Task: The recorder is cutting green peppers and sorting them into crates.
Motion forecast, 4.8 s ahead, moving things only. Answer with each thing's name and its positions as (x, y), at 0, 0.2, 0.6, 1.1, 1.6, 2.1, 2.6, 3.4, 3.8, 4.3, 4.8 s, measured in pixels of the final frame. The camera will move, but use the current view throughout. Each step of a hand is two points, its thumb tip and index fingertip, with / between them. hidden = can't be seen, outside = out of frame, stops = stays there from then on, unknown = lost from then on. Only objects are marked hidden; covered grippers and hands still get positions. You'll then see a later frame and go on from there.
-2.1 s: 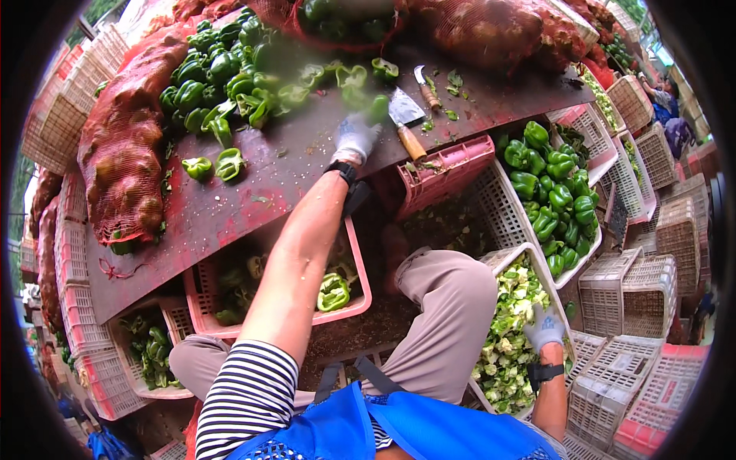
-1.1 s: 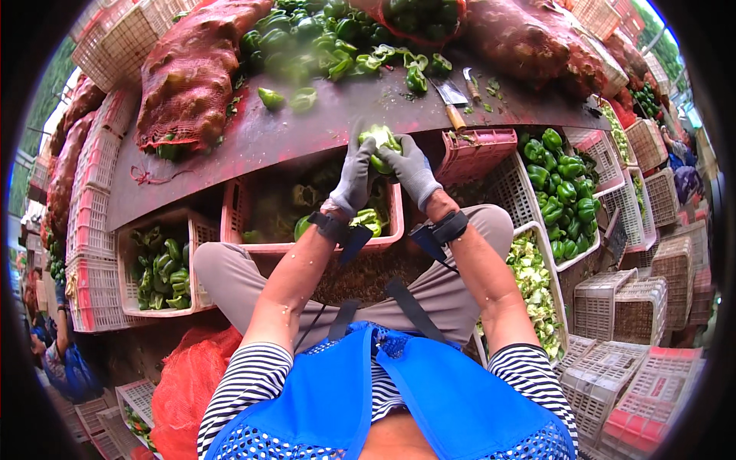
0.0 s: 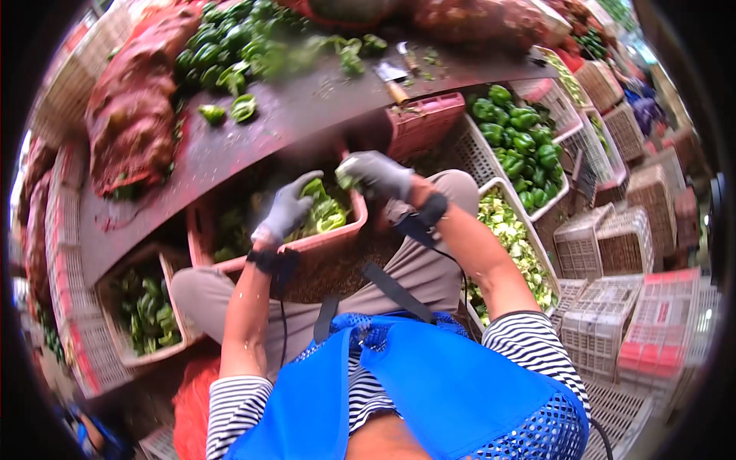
green pepper half: (313, 190) (295, 199) (306, 205) hidden hidden hidden hidden hidden hidden hidden hidden
green pepper half: (352, 62) (352, 62) (352, 62) (352, 62) (352, 62) (352, 62) (352, 62) (352, 62) (354, 66) (326, 120) (304, 140)
pale pepper core: (346, 176) (437, 137) hidden hidden hidden hidden hidden hidden hidden hidden hidden
left hand: (310, 194)/(317, 172) (292, 194)/(292, 173) (306, 214)/(300, 188) (306, 219)/(295, 199) (307, 219)/(296, 197) (307, 219)/(296, 199) (301, 218)/(291, 202) (342, 42)/(331, 38) (352, 57)/(344, 51) (331, 110)/(324, 99) (306, 140)/(304, 121)
right hand: (347, 166)/(346, 174) (433, 136)/(434, 128) (477, 157)/(476, 138) (186, 337)/(159, 320) (139, 405)/(122, 400) (129, 386)/(117, 383) (216, 251)/(207, 247) (340, 147)/(340, 141) (376, 98)/(380, 91) (335, 112)/(338, 99) (316, 136)/(321, 128)

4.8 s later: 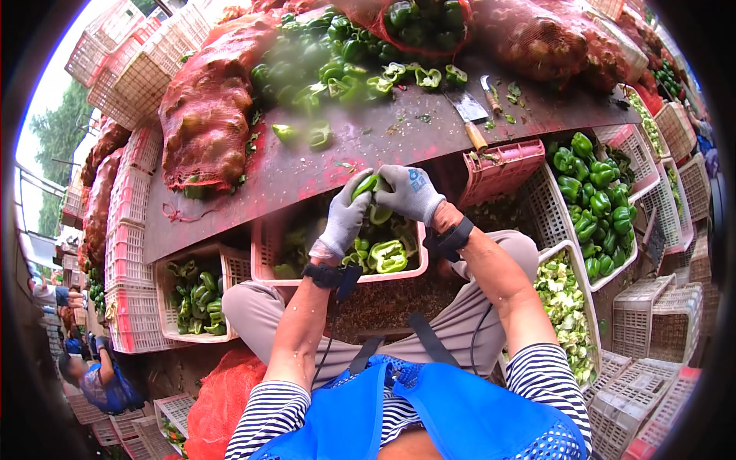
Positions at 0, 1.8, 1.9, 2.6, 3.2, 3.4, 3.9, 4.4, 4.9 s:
green pepper half: (428, 78) (340, 177) (342, 179) (365, 204) hidden hidden hidden hidden hidden
green pepper half: (455, 76) (455, 76) (455, 76) (455, 76) (455, 76) (455, 76) (402, 100) (340, 219) hidden
left hand: (365, 194)/(366, 172) (280, 174)/(302, 161) (280, 176)/(301, 163) (313, 209)/(325, 192) (350, 227)/(343, 215) (351, 222)/(340, 217) (361, 223)/(351, 212) (326, 220)/(327, 215) (286, 230)/(284, 234)
right hand: (374, 192)/(381, 182) (312, 159)/(308, 138) (310, 162)/(305, 142) (329, 190)/(329, 195) (555, 243)/(559, 229) (446, 109)/(442, 96) (381, 102)/(382, 93) (330, 218)/(331, 211) (447, 207)/(439, 197)

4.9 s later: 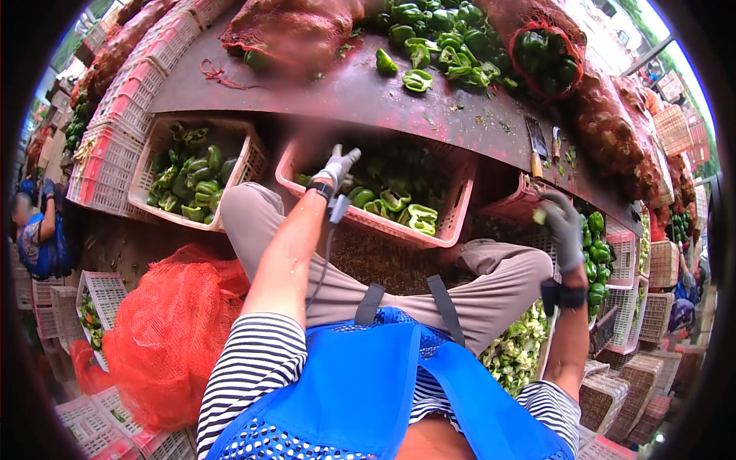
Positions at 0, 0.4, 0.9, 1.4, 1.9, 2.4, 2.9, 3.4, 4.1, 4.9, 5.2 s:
green pepper half: (386, 63) (386, 63) (386, 63) (386, 63) (392, 63) (410, 134) (418, 164) (420, 175) hidden hidden hidden
green pepper half: (417, 80) (417, 80) (417, 80) (417, 80) (417, 80) (417, 80) (417, 80) (417, 80) (417, 80) (427, 91) (422, 106)
pink plastic crate with pepper halves: (379, 186) (373, 186) (365, 201) (370, 196) (371, 204) stops
pale pepper core scraps: hidden hidden hidden hidden hidden hidden hidden hidden (489, 255) (463, 135) (469, 136)
left hand: (351, 147)/(336, 151) (347, 217)/(345, 211) (359, 260)/(360, 255) (383, 120)/(381, 117) (403, 58)/(398, 50) (419, 120)/(415, 112) (427, 147)/(424, 132) (429, 156)/(429, 133) (372, 185)/(369, 164) (426, 87)/(422, 74) (427, 101)/(425, 90)
right hand: (541, 206)/(535, 196) (549, 288)/(557, 275) (419, 196)/(417, 180) (436, 164)/(437, 153) (440, 164)/(442, 155) (427, 130)/(434, 113) (433, 146)/(434, 141) (442, 157)/(433, 136) (484, 245)/(478, 227) (468, 137)/(456, 138) (463, 115)/(459, 116)

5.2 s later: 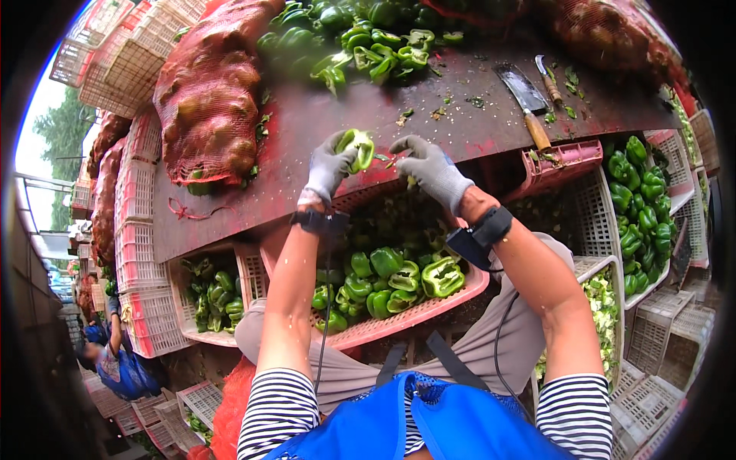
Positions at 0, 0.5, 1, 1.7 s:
green pepper half: (357, 149) (357, 215) (355, 243) hidden
pale pepper core scraps: (412, 181) hidden hidden (453, 186)
left hand: (353, 148)/(346, 132) (349, 229)/(341, 201) (351, 262)/(355, 239) (328, 153)/(314, 145)
right hand: (386, 161)/(387, 159) (360, 227)/(372, 210) (363, 254)/(373, 251) (435, 161)/(431, 178)

